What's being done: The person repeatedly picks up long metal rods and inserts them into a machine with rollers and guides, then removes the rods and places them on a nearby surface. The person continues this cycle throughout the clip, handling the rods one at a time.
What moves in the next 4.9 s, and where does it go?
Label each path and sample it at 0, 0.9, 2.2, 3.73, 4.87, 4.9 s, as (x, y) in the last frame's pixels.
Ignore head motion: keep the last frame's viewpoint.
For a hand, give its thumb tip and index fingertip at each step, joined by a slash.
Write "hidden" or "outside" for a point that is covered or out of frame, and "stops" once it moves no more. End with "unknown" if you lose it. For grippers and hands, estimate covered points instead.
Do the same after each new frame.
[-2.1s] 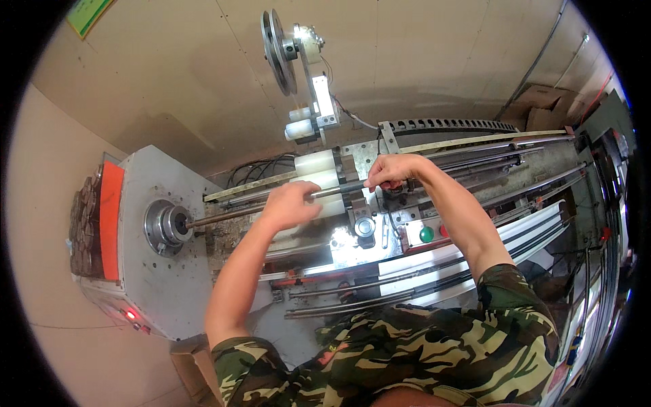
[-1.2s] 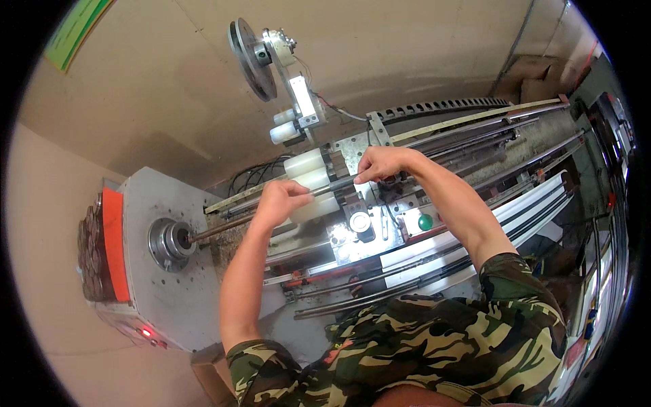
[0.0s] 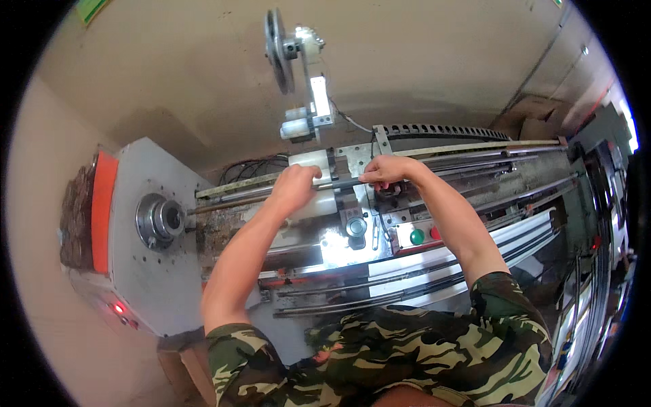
long dark-wrapped metal rod: (351, 182) (358, 173) (347, 201) (334, 176) (346, 161) (345, 161)
round black adjustment knob: (356, 227) (356, 227) (346, 233) (351, 235) (369, 222) (369, 222)
left hand: (310, 191)/(316, 177) (322, 215)/(310, 178) (312, 205)/(314, 187) (307, 198)/(313, 175) (306, 209)/(308, 183) (307, 211)/(308, 185)
right hand: (359, 181)/(368, 184) (366, 204)/(367, 174) (335, 249)/(344, 243) (345, 253)/(343, 236) (464, 169)/(476, 147) (466, 167)/(476, 147)

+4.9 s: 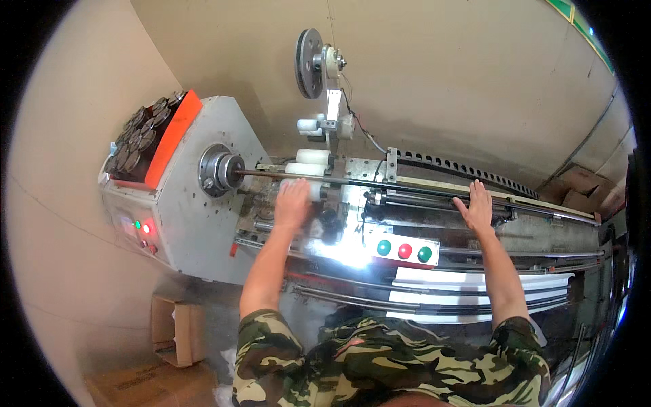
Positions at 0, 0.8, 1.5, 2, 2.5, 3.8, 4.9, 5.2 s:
long dark-wrapped metal rod: (374, 184) (383, 187) (333, 174) stops
small metal snips: hidden (363, 237) (363, 237) (371, 236) (376, 242) (302, 252) (263, 250) (264, 251)
left hand: (305, 204)/(308, 184) (299, 356)/(302, 348) (265, 293)/(265, 293) (154, 192)/(159, 181) (104, 167)/(109, 133) unknown
right hand: (456, 200)/(473, 184) (449, 205)/(465, 186) (365, 243)/(370, 231) (371, 244)/(375, 238) (376, 251)/(382, 245) (303, 259)/(314, 253) (268, 252)/(274, 257) (267, 253)/(276, 256)

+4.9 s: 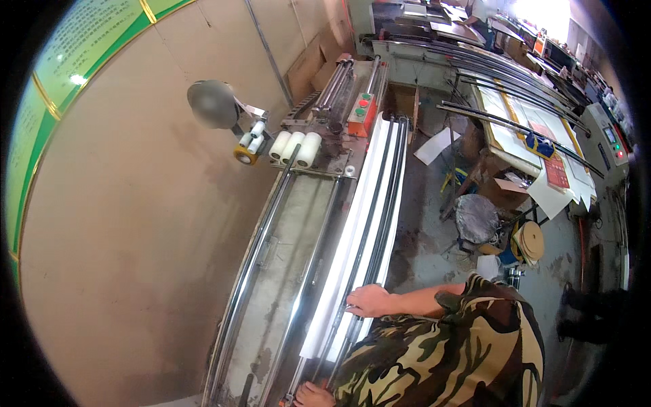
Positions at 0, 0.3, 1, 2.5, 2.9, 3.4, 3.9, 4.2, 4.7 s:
small metal snips: (349, 306) (350, 307) hidden (342, 277) (371, 246) (384, 224) (391, 197) (391, 186) (389, 162)
left hand: (309, 383)/(306, 386) (310, 384)/(304, 388) (311, 386)/(306, 387) (323, 365)/(318, 368) (339, 334)/(334, 341) (349, 302)/(344, 310) (361, 264)/(356, 274) (370, 244)/(363, 250) (437, 15)/(417, 0)
right hand: (348, 311)/(355, 304) (349, 312)/(353, 306) (316, 342)/(327, 317) (344, 284)/(337, 284) (373, 248)/(372, 253) (385, 228)/(378, 230) (395, 199)/(390, 202) (395, 180)/(393, 185) (392, 161)/(388, 167)

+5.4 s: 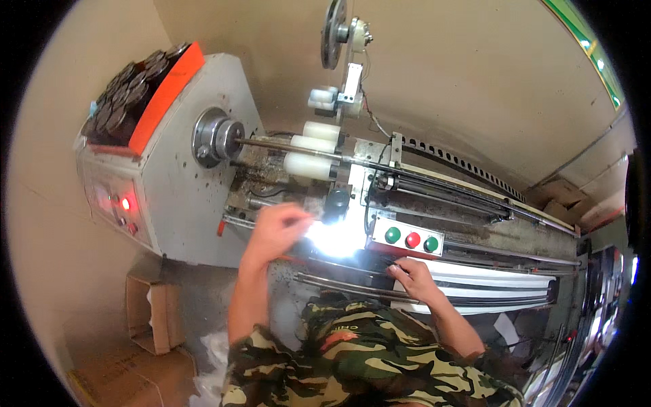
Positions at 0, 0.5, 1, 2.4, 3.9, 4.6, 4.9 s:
long dark-wrapped metal rod: (378, 167) (378, 167) (367, 168) (355, 201) (369, 218) stops
small metal snips: (396, 266) hidden hidden hidden (344, 231) (343, 229) (341, 226)
round black adjustment knob: (338, 200) (330, 198) (326, 202) hidden (346, 190) stops
left hand: (312, 227)/(308, 231) (257, 237)/(252, 245) (304, 155)/(278, 129) (326, 198)/(309, 196) (324, 219)/(321, 200) (324, 221)/(321, 197) (323, 220)/(325, 206)
right hand: (390, 270)/(388, 268) (314, 211)/(320, 208) (310, 220)/(315, 216) (334, 179)/(341, 189) (334, 218)/(342, 214) (327, 225)/(333, 213) (327, 228)/(340, 211)

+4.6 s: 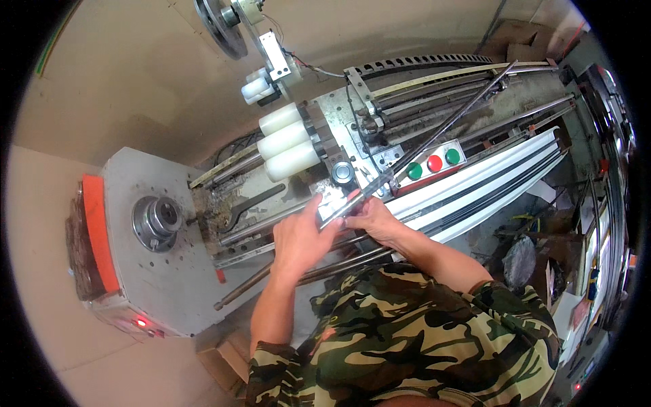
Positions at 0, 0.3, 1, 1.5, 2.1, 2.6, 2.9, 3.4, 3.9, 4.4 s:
long dark-wrapped metal rod: (376, 183) (382, 180) (379, 184) (386, 181) (392, 180) (395, 165) (466, 179) (458, 243) (482, 233) (456, 204)
small metal snips: (356, 209) (353, 205) (352, 228) (354, 225) (355, 227) (328, 210) (340, 206) (363, 197) (391, 186) (391, 186)
left hand: (338, 222)/(317, 196) (337, 222)/(327, 202) (331, 235)/(317, 230) (317, 235)/(311, 227) (310, 234)/(305, 228) (309, 228)/(295, 223) (321, 246)/(313, 237) (296, 274)/(289, 269) (319, 262)/(309, 258) (316, 246)/(304, 239)
right hand: (341, 220)/(339, 201) (342, 222)/(344, 195) (344, 208)/(343, 222) (343, 205)/(339, 221) (342, 225)/(337, 230) (334, 228)/(322, 215) (408, 157)/(388, 164) (445, 186)/(435, 199) (457, 173)/(445, 186) (434, 213)/(436, 211)

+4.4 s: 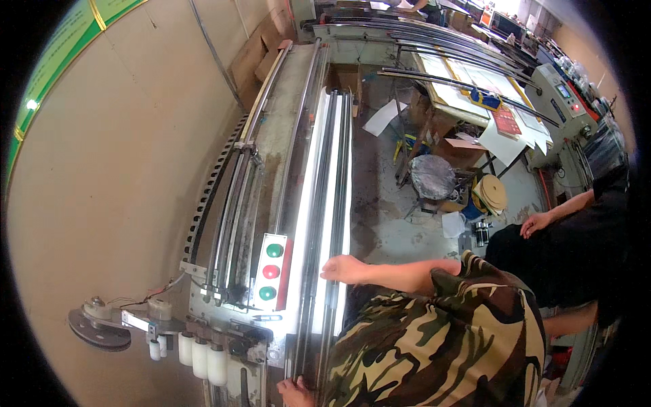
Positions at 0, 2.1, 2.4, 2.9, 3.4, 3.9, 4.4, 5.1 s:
long dark-wrapped metal rod: (309, 270) (522, 329) (522, 329) hidden hidden hidden hidden hidden
long dark-wrapped metal rod: (333, 273) (325, 263) (329, 261) (336, 251) (328, 286) (278, 298) (241, 291) (232, 294)
left hand: (300, 377)/(292, 380) (318, 342)/(309, 344) (318, 335)/(319, 339) (321, 342)/(314, 343) (266, 380)/(261, 377) (208, 339)/(207, 341) (222, 354)/(220, 353) (220, 352)/(217, 352)
right hand: (321, 277)/(325, 270) (370, 353)/(366, 345) (365, 329)/(361, 321) (343, 235)/(317, 226) (319, 287)/(313, 275) (259, 312)/(262, 297) (226, 300)/(231, 286) (225, 301)/(224, 288)

